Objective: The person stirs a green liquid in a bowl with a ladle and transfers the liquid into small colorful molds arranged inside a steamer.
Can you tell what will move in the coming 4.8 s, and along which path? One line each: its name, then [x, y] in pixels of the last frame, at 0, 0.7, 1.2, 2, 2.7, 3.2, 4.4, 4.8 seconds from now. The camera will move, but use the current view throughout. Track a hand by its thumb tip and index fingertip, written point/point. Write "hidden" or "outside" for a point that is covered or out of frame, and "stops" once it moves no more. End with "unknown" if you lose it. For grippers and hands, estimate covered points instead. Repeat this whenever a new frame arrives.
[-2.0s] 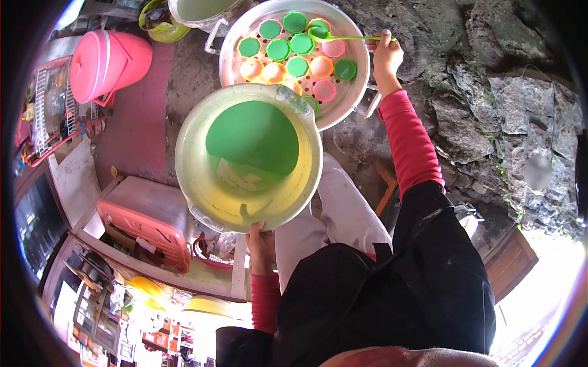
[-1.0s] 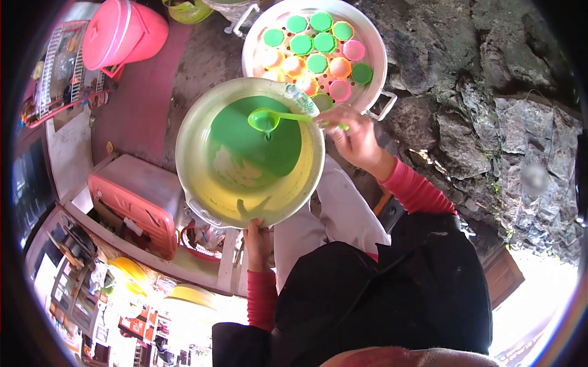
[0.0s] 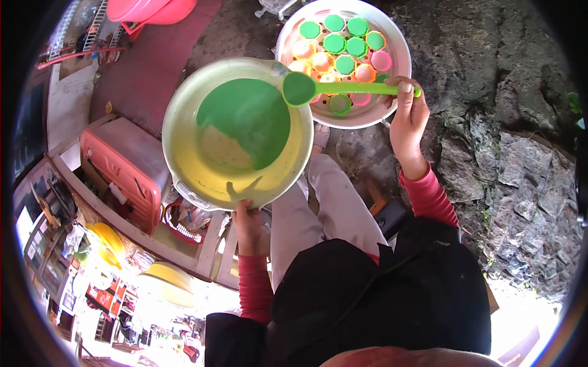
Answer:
large pale yellow plastic bowl: [238, 135] [245, 141] [252, 143] [256, 142] [261, 141] [261, 142] [258, 141] [254, 141]
green plastic ladle: [340, 88] [334, 56] [332, 54] [329, 54] [331, 55] [342, 53] [342, 109] [349, 79]
left hand: [249, 200]/[246, 185] [250, 203]/[250, 193] [255, 205]/[254, 194] [260, 203]/[256, 192] [263, 201]/[258, 189] [263, 201]/[258, 191] [261, 203]/[259, 194] [258, 199]/[254, 190]
right hand: [407, 83]/[390, 82] [372, 50]/[364, 52] [367, 45]/[360, 49] [367, 40]/[359, 49] [378, 42]/[362, 52] [398, 47]/[384, 48] [394, 103]/[383, 101] [405, 76]/[391, 74]

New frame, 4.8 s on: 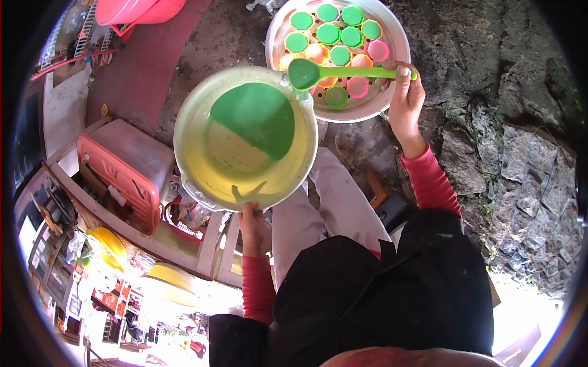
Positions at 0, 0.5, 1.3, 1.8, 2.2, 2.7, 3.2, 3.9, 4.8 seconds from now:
large pale yellow plastic bowl: [246, 139] [248, 148] [264, 152] stops
green plastic ladle: [342, 72] [323, 62] [321, 64] [320, 64] [320, 63] [326, 66] [349, 55] [337, 59] [310, 125]
left hand: [252, 199]/[248, 190] [255, 211]/[253, 205] [269, 214]/[268, 208] [267, 215]/[265, 209] [267, 215]/[266, 209] [267, 216]/[263, 206] [267, 215]/[264, 206] [268, 214]/[265, 210] [265, 214]/[262, 206]
right hand: [403, 67]/[388, 65] [361, 50]/[355, 51] [355, 48]/[349, 52] [353, 45]/[348, 51] [351, 44]/[347, 50] [359, 51]/[355, 53] [378, 61]/[376, 58] [362, 90]/[362, 83] [346, 120]/[340, 117]

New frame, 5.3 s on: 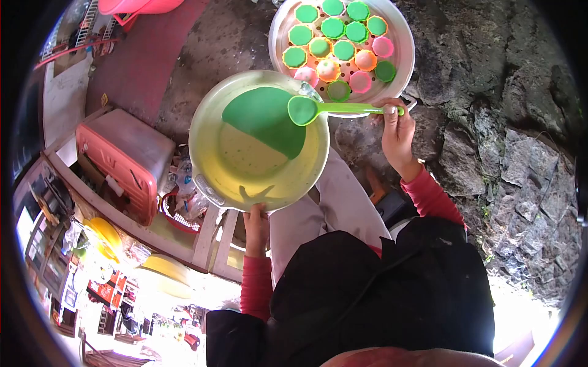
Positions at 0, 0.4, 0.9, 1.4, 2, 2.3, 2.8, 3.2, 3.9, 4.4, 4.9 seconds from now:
green plastic ladle: [336, 107] [348, 80] [336, 74] [334, 74] [334, 75] [344, 76] [301, 117] [310, 126] [355, 100] [364, 80] [364, 82]
right hand: [386, 105]/[377, 103] [401, 81]/[391, 78] [372, 76]/[367, 73] [364, 83]/[364, 78] [360, 88]/[360, 82] [383, 81]/[378, 78] [334, 134]/[329, 127] [338, 126]/[335, 121] [407, 106]/[396, 102] [403, 83]/[394, 81] [400, 77]/[393, 79]

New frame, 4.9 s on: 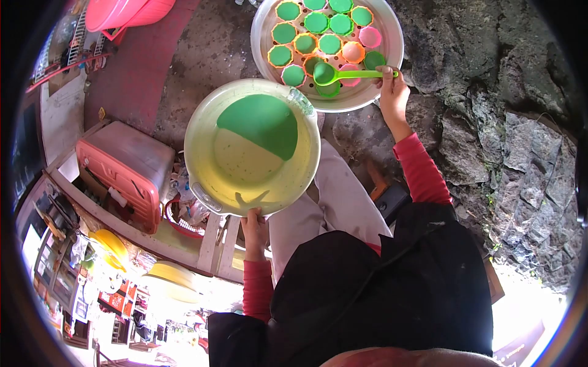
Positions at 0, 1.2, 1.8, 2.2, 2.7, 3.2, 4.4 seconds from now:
green plastic ladle: [350, 74] [348, 76] [345, 68] [336, 48] [334, 39] [299, 93] [323, 93]
right hand: [387, 66]/[380, 68] [382, 61]/[377, 65] [377, 55]/[375, 58] [360, 30]/[363, 38] [361, 11]/[363, 24] [338, 93]/[333, 85] [378, 84]/[366, 82]

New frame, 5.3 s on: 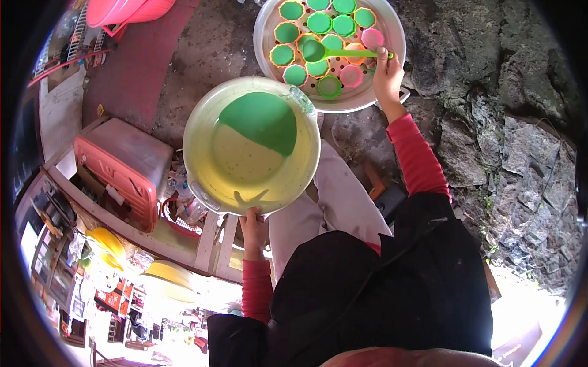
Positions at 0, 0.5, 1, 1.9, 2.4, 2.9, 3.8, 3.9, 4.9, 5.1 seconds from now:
green plastic ladle: [342, 53] [343, 55] [342, 57] [372, 62] [389, 61] [381, 61] [289, 119] [293, 122] [370, 98] [369, 93]
left hand: [263, 209]/[257, 205] [258, 209]/[257, 204] [258, 208]/[252, 203] [253, 206]/[250, 197] [253, 206]/[250, 196] [255, 206]/[250, 198] [257, 206]/[256, 205] [255, 205]/[253, 203] [253, 206]/[248, 194] [253, 206]/[248, 195]
right hand: [382, 47]/[376, 49] [382, 47]/[375, 49] [378, 49]/[373, 52] [415, 71]/[406, 68] [414, 78]/[411, 74] [392, 93]/[393, 84] [314, 133]/[310, 125] [321, 125]/[319, 119] [414, 108]/[405, 105] [405, 101]/[399, 98]

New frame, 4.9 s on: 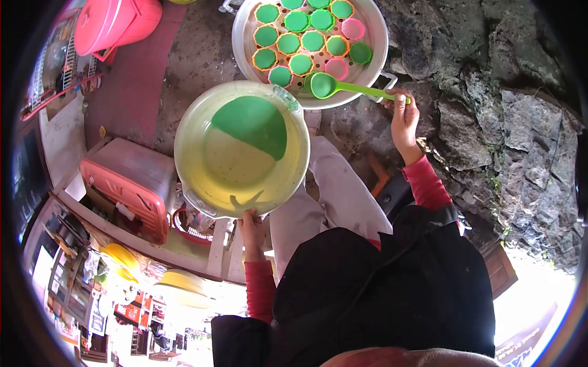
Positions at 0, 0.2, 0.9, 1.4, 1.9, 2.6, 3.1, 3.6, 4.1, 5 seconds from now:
green plastic ladle: [352, 88] [351, 84] [348, 79] [349, 79] [352, 82] [363, 72] [352, 76] [248, 120] [276, 131] [253, 119]
right hand: [398, 92]/[389, 91] [390, 87]/[383, 84] [376, 89]/[375, 85] [379, 91]/[376, 86] [388, 89]/[383, 85] [385, 97]/[383, 90] [376, 106]/[375, 99] [288, 141]/[268, 137] [306, 145]/[299, 139] [290, 138]/[273, 133]

